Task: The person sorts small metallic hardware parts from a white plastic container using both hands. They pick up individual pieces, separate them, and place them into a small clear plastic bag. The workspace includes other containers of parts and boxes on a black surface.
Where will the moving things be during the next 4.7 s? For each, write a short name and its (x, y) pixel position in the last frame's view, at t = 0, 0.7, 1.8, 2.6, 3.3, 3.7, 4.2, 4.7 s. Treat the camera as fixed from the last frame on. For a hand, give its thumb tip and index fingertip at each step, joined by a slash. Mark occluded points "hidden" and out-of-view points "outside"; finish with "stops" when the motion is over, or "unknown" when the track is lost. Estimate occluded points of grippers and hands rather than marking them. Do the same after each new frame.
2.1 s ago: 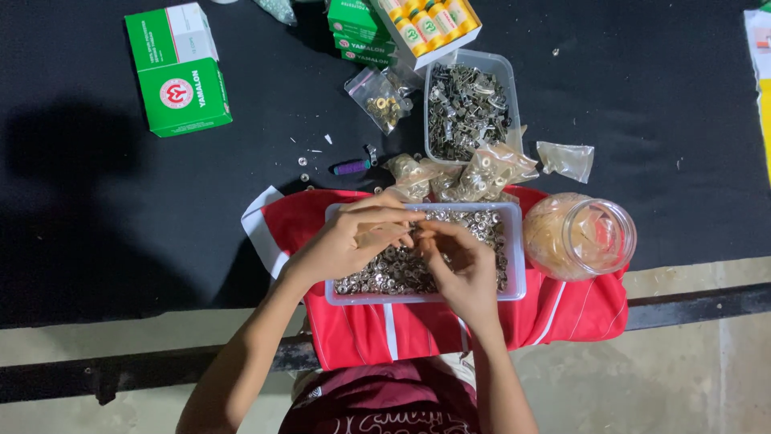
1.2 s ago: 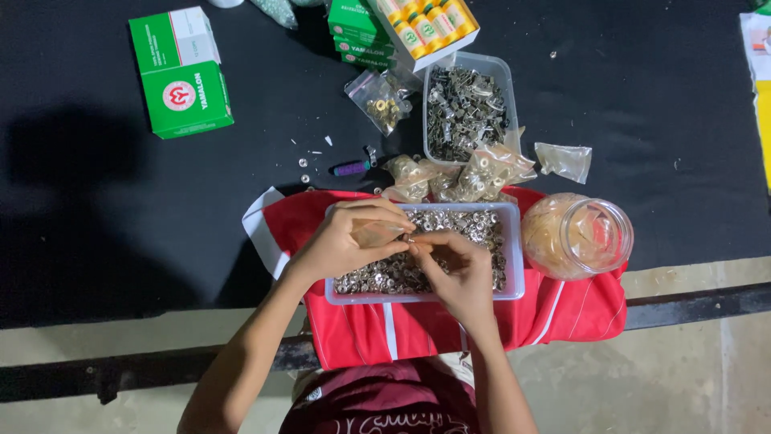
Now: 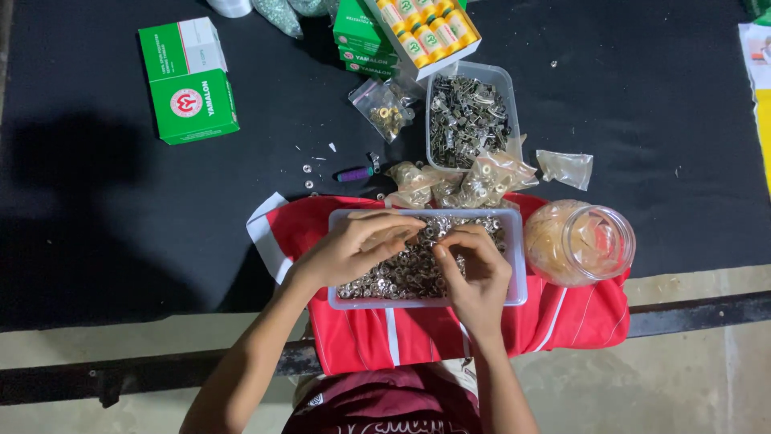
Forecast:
small clear plastic bag: (383, 239) (391, 222) (389, 249) (390, 249) (388, 249) (390, 251) (388, 250) (399, 232)
left hand: (406, 245)/(421, 229) (406, 230)/(409, 211) (420, 258)/(425, 243) (417, 250)/(423, 239) (417, 260)/(424, 242) (412, 263)/(419, 239) (400, 266)/(419, 235) (402, 236)/(410, 224)
right hand: (437, 244)/(441, 243) (415, 252)/(418, 239) (421, 259)/(427, 244) (426, 255)/(430, 245) (425, 254)/(427, 250) (427, 258)/(431, 257) (411, 260)/(407, 251) (450, 241)/(450, 235)

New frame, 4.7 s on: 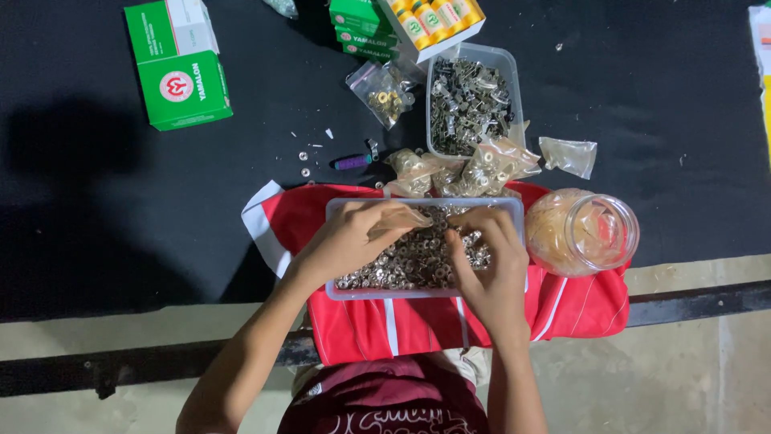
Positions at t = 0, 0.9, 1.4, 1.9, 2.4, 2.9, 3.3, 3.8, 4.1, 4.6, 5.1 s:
small clear plastic bag: (398, 222) (390, 206) (397, 214) (400, 225) (400, 232) (403, 231) (397, 210) (399, 220) (393, 234) (391, 235) (396, 243)
left hand: (400, 227)/(409, 214) (403, 220)/(396, 203) (407, 231)/(399, 210) (413, 239)/(415, 216) (417, 246)/(419, 216) (416, 247)/(419, 216) (409, 226)/(395, 206) (407, 233)/(405, 216) (418, 249)/(416, 226) (416, 252)/(418, 226) (411, 257)/(413, 234)
right hand: (450, 232)/(450, 226) (440, 231)/(435, 214) (427, 257)/(423, 243) (430, 240)/(430, 229) (442, 236)/(446, 227) (437, 234)/(438, 228) (424, 248)/(429, 229) (419, 249)/(418, 242) (416, 245)/(427, 245) (422, 246)/(438, 243) (419, 244)/(425, 242)

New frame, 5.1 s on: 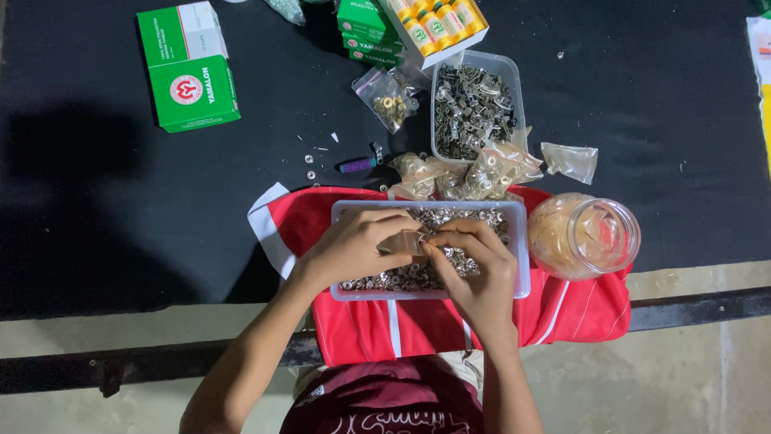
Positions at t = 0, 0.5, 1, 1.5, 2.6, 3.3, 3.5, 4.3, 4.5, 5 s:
small clear plastic bag: (401, 244) (404, 240) (397, 211) (398, 211) (402, 221) (397, 232) (397, 232) (390, 233) (390, 233) (403, 240)
left hand: (416, 258)/(419, 235) (422, 252)/(423, 228) (406, 228)/(404, 212) (409, 227)/(404, 212) (415, 235)/(404, 219) (415, 254)/(417, 235) (413, 251)/(417, 237) (410, 246)/(419, 231) (409, 245)/(417, 228) (411, 252)/(421, 225)

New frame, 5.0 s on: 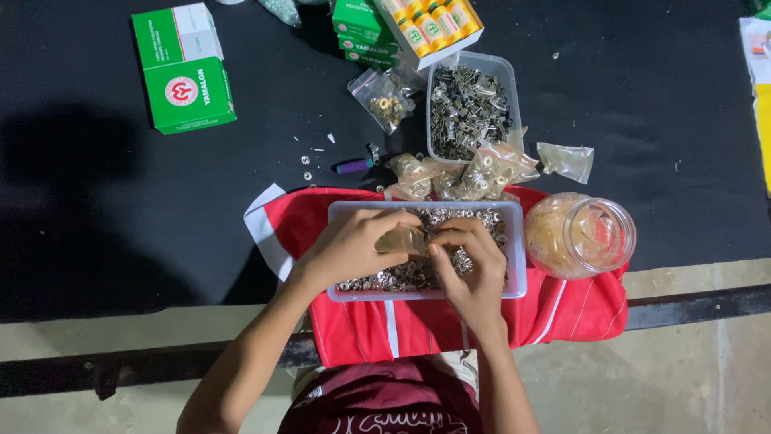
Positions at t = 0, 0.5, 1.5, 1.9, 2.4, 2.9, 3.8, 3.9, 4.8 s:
small clear plastic bag: (400, 240) (376, 208) (383, 223) (384, 223) (397, 231) (396, 220) (398, 229) (398, 229) (392, 207)
left hand: (408, 251)/(418, 225) (402, 222)/(396, 196) (403, 233)/(407, 206) (402, 242)/(401, 209) (416, 255)/(415, 220) (415, 235)/(407, 207) (412, 248)/(418, 212) (409, 249)/(414, 212) (409, 221)/(395, 200)
right hand: (434, 241)/(433, 243) (399, 260)/(402, 240) (416, 244)/(423, 230) (414, 242)/(414, 233) (444, 240)/(447, 233) (501, 236)/(542, 199) (418, 247)/(417, 226) (414, 252)/(415, 230) (446, 233)/(443, 217)

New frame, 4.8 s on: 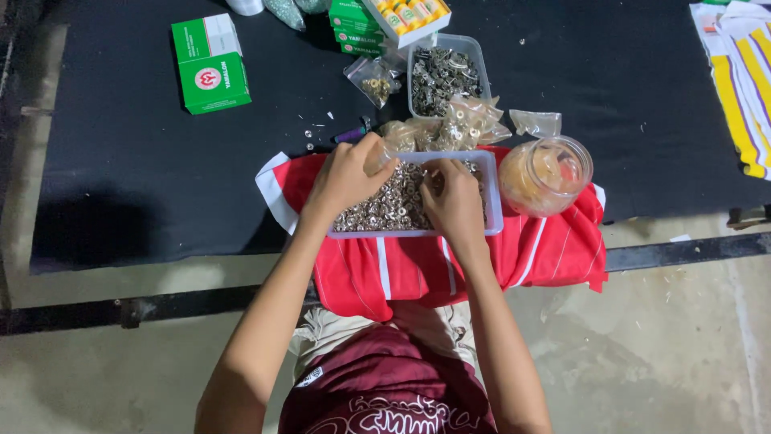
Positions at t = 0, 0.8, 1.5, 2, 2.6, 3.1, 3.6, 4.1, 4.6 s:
small clear plastic bag: (379, 157) (380, 163) (365, 153) (369, 151) (363, 139) (365, 157) (372, 161) (379, 166) (380, 177)
left hand: (394, 168)/(382, 152) (398, 174)/(392, 150) (384, 167)/(378, 132) (390, 163)/(383, 130) (374, 141)/(383, 122) (368, 147)/(384, 133) (364, 135)/(379, 132) (386, 172)/(388, 157) (398, 174)/(394, 156)
right hand: (428, 182)/(425, 168) (422, 189)/(425, 173) (416, 187)/(413, 169) (399, 176)/(397, 166) (392, 182)/(395, 172) (402, 184)/(403, 171) (394, 197)/(389, 186) (427, 195)/(429, 188) (415, 196)/(413, 175)

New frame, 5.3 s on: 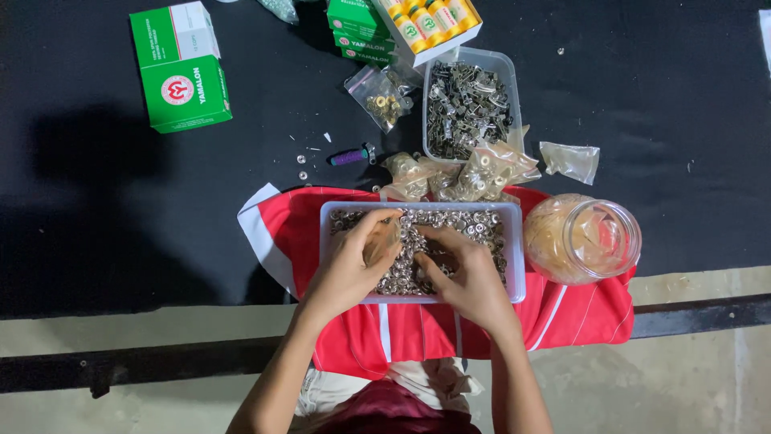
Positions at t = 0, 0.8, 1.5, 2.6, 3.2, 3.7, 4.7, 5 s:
left hand: (392, 251)/(401, 213) (383, 255)/(397, 209) (401, 248)/(395, 214) (387, 224)/(398, 215) (391, 227)/(399, 219) (398, 235)/(406, 221) (394, 223)/(398, 214) (411, 274)/(415, 252)
right hand: (421, 260)/(416, 234) (428, 259)/(415, 233) (424, 268)/(418, 256) (433, 241)/(425, 230) (434, 239)/(423, 232) (423, 244)/(420, 228) (445, 233)/(448, 215) (448, 239)/(440, 221)

